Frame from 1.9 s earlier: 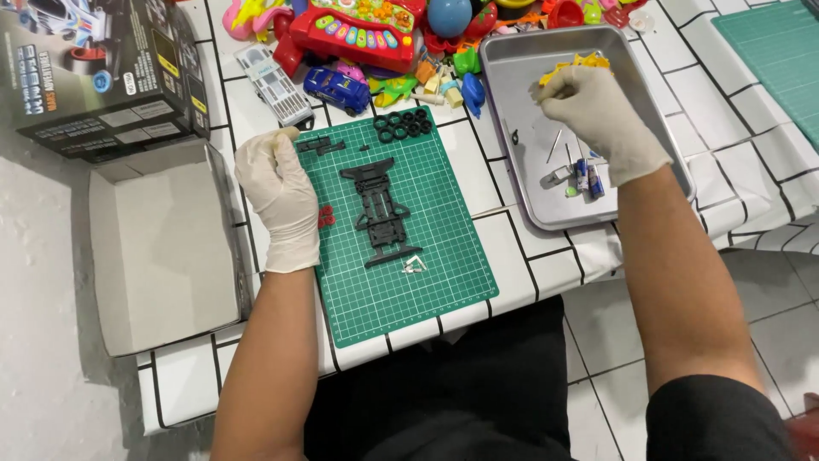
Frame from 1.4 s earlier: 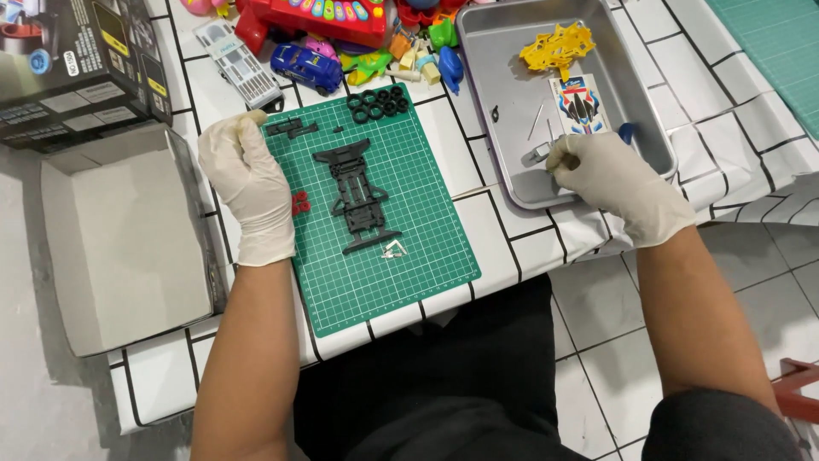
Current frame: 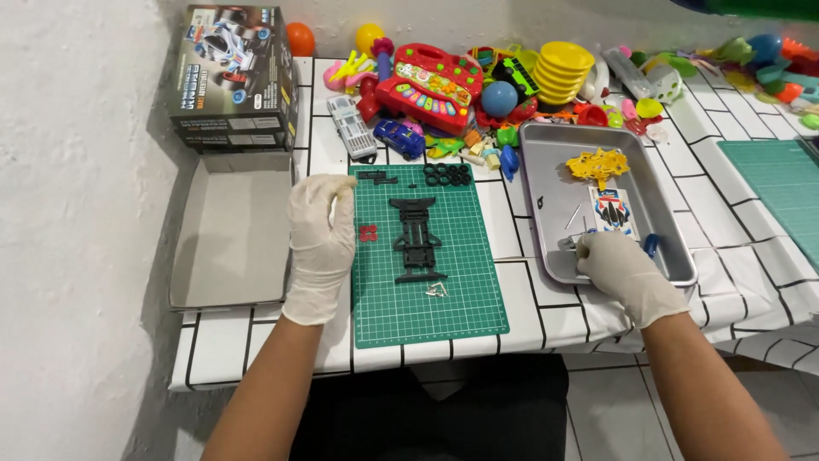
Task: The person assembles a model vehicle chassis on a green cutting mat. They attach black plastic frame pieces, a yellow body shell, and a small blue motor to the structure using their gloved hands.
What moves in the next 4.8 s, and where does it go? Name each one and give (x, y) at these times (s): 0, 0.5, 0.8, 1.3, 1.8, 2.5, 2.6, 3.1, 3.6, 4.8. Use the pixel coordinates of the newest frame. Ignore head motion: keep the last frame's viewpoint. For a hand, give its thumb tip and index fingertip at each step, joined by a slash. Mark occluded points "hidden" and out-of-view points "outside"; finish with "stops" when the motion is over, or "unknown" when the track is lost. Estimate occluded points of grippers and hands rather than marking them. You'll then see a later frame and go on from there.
left hand: (340, 189)/(357, 187) (359, 276)/(366, 269) (355, 283)/(364, 274) (355, 283)/(362, 274) (370, 277)/(352, 250) (373, 282)/(361, 257) (372, 282)/(361, 255) (364, 275)/(360, 258) (359, 270)/(352, 261) (373, 260)/(368, 259)
right hand: (577, 262)/(577, 260) (584, 269)/(582, 264) (604, 266)/(591, 274) (604, 268)/(597, 279) (452, 251)/(441, 237) (377, 252)/(380, 256) (376, 253)/(378, 256) (377, 250)/(369, 247) (393, 222)/(386, 218) (406, 214)/(396, 209)

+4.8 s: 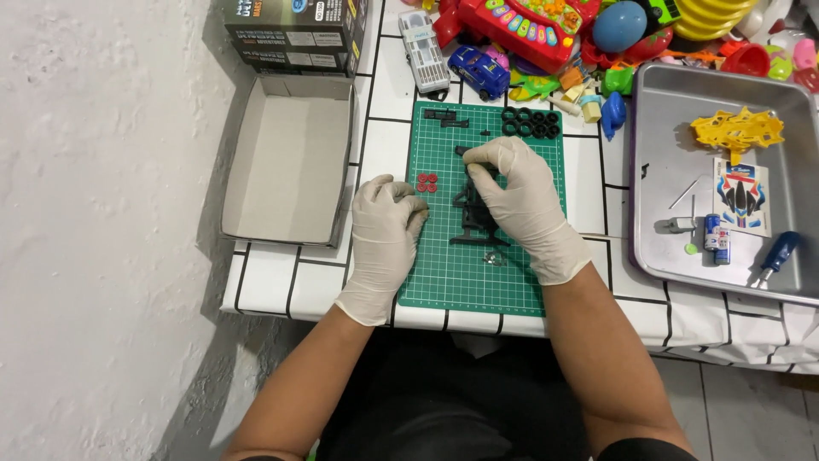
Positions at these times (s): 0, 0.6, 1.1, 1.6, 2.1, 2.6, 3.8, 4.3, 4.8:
right hand: (473, 165)/(463, 157) (478, 162)/(467, 153) (483, 160)/(473, 153) (628, 179)/(623, 171) (681, 208)/(705, 212) (676, 186)/(719, 189) (678, 184)/(701, 183) (674, 182)/(704, 188) (668, 186)/(707, 189)

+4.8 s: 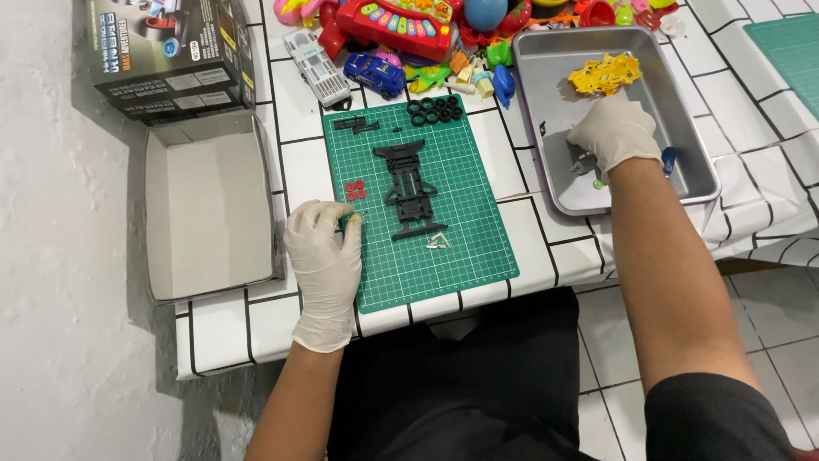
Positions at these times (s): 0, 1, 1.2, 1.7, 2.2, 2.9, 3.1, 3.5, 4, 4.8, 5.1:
pair of thin metal axle rods: hidden (440, 223) (409, 251) (387, 265) (378, 272) (353, 238) (352, 237) (360, 234) stops
left hand: (356, 216)/(352, 213) (430, 261)/(413, 229) (420, 266)/(414, 258) (397, 288)/(399, 290) (388, 285)/(385, 291) (343, 261)/(329, 229) (338, 260)/(320, 227) (357, 263)/(337, 227) (360, 263)/(342, 228) stops
right hand: (568, 135)/(600, 129) (441, 219)/(450, 224) (413, 244)/(419, 249) (388, 308)/(372, 227) (379, 312)/(363, 243) (366, 266)/(335, 211) (367, 260)/(336, 213) (375, 257)/(341, 213) (380, 257)/(341, 209) (379, 247)/(347, 214) (378, 252)/(344, 217)

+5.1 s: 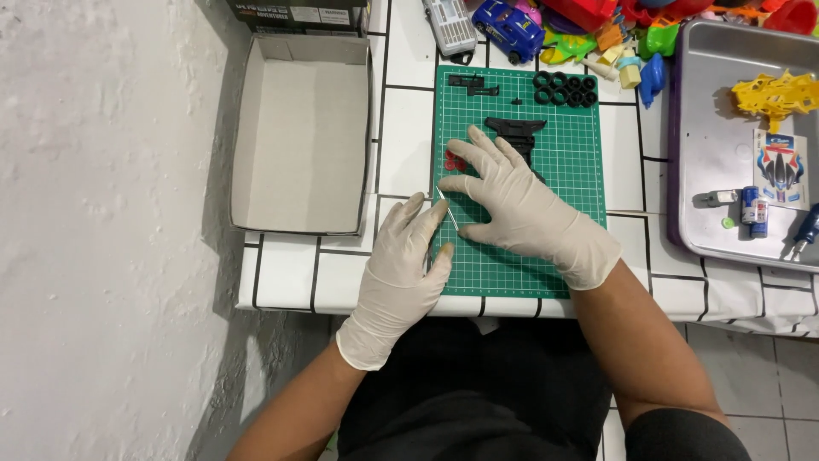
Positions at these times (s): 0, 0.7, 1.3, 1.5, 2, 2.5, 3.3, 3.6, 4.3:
small silver and blue motor: (719, 197) (719, 197) (719, 197) (719, 197) (719, 197) (728, 203) (776, 214) (648, 233) (574, 214)
left hand: (448, 244)/(443, 204) (449, 245)/(444, 205) (456, 245)/(453, 206) (463, 250)/(458, 209) (475, 254)/(451, 212) (478, 247)/(453, 210) (476, 253)/(458, 211) (462, 254)/(451, 214) (461, 249)/(450, 209)
right hand: (465, 234)/(439, 187) (463, 230)/(440, 186) (571, 234)/(573, 223) (609, 234)/(606, 235) (795, 227)/(811, 206) (721, 220)/(730, 191) (760, 223)/(758, 193) (634, 239)/(643, 202) (567, 223)/(577, 209)

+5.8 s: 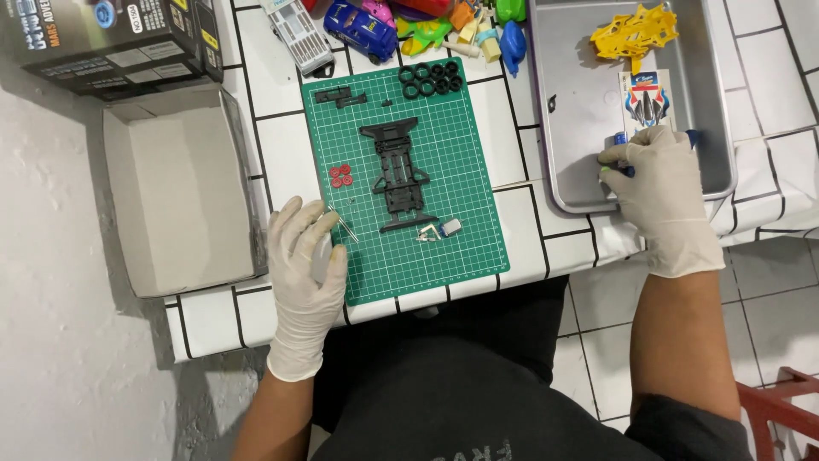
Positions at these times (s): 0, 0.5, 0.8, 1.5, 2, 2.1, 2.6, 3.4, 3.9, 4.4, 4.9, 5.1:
small green gear: (604, 169) (600, 170) (474, 210) (399, 243) stops
small black plastic clip: (552, 104) (552, 104) (552, 104) (552, 104) (552, 104) (550, 104) (495, 169) (413, 239) (413, 239) (413, 239) hidden hidden
yellow car body shell: (633, 33) (633, 33) (633, 33) (633, 33) (633, 33) (633, 33) (633, 33) (633, 33) (629, 35) (710, 1) (457, 218) (412, 208)
left hand: (338, 245)/(331, 217) (329, 230)/(328, 208) (343, 231)/(336, 208) (345, 229)/(336, 206) (340, 227)/(336, 205) (336, 226)/(334, 207) (344, 228)/(338, 205) (345, 227)/(339, 205) (342, 229)/(339, 208) (342, 228)/(336, 206) (440, 242)/(436, 223) (401, 240)/(399, 218)
right hand: (608, 173)/(604, 156) (604, 171)/(605, 175) (477, 220)/(471, 203) (404, 246)/(401, 236) (556, 115)/(555, 92) (556, 110)/(550, 95) (501, 190)/(491, 163) (429, 242)/(420, 222) (627, 72)/(633, 32) (728, 15)/(721, 0) (518, 196)/(499, 179) (656, 76)/(649, 55)

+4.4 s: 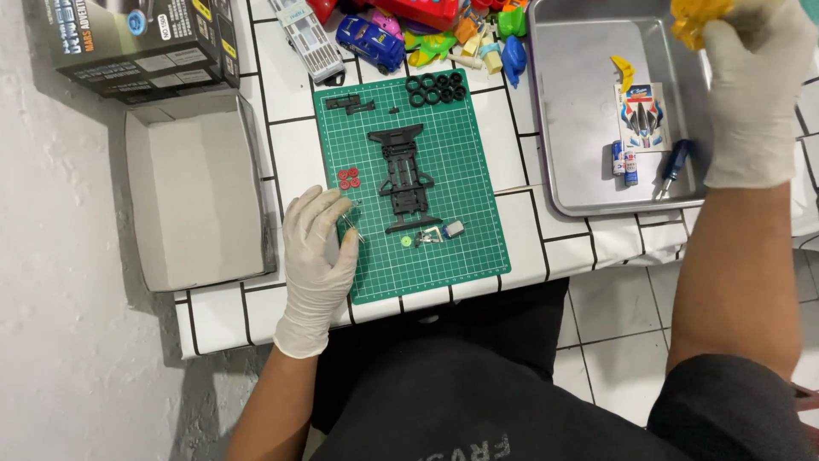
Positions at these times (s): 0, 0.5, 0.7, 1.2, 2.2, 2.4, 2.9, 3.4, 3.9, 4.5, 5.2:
yellow car body shell: (697, 18) (464, 218) (420, 209) (406, 214) (415, 193) (430, 196) (440, 204) (450, 216) (455, 222) (476, 260) (462, 240)
small yellow spoiler: (623, 72) (623, 72) (623, 72) (617, 55) (455, 253) (454, 270) (464, 271) (458, 273) (461, 267) (468, 280) (470, 271)
left hand: (352, 224)/(346, 204) (445, 239)/(441, 222) (408, 237)/(406, 217) (401, 239)/(400, 220) (433, 233)/(419, 203) (436, 238)/(427, 212) (433, 254)/(425, 225) (442, 261)/(433, 232) (465, 275)/(442, 231) (469, 285)/(461, 248) (456, 275)/(439, 235)
right hand: (715, 30)/(708, 17) (520, 194)/(502, 179) (649, 86)/(643, 67) (627, 72)/(628, 57) (455, 245)/(449, 222) (454, 257)/(456, 240) (469, 257)/(479, 251) (466, 257)/(475, 250) (463, 252)/(471, 249) (472, 282)/(483, 226) (461, 280)/(471, 243)

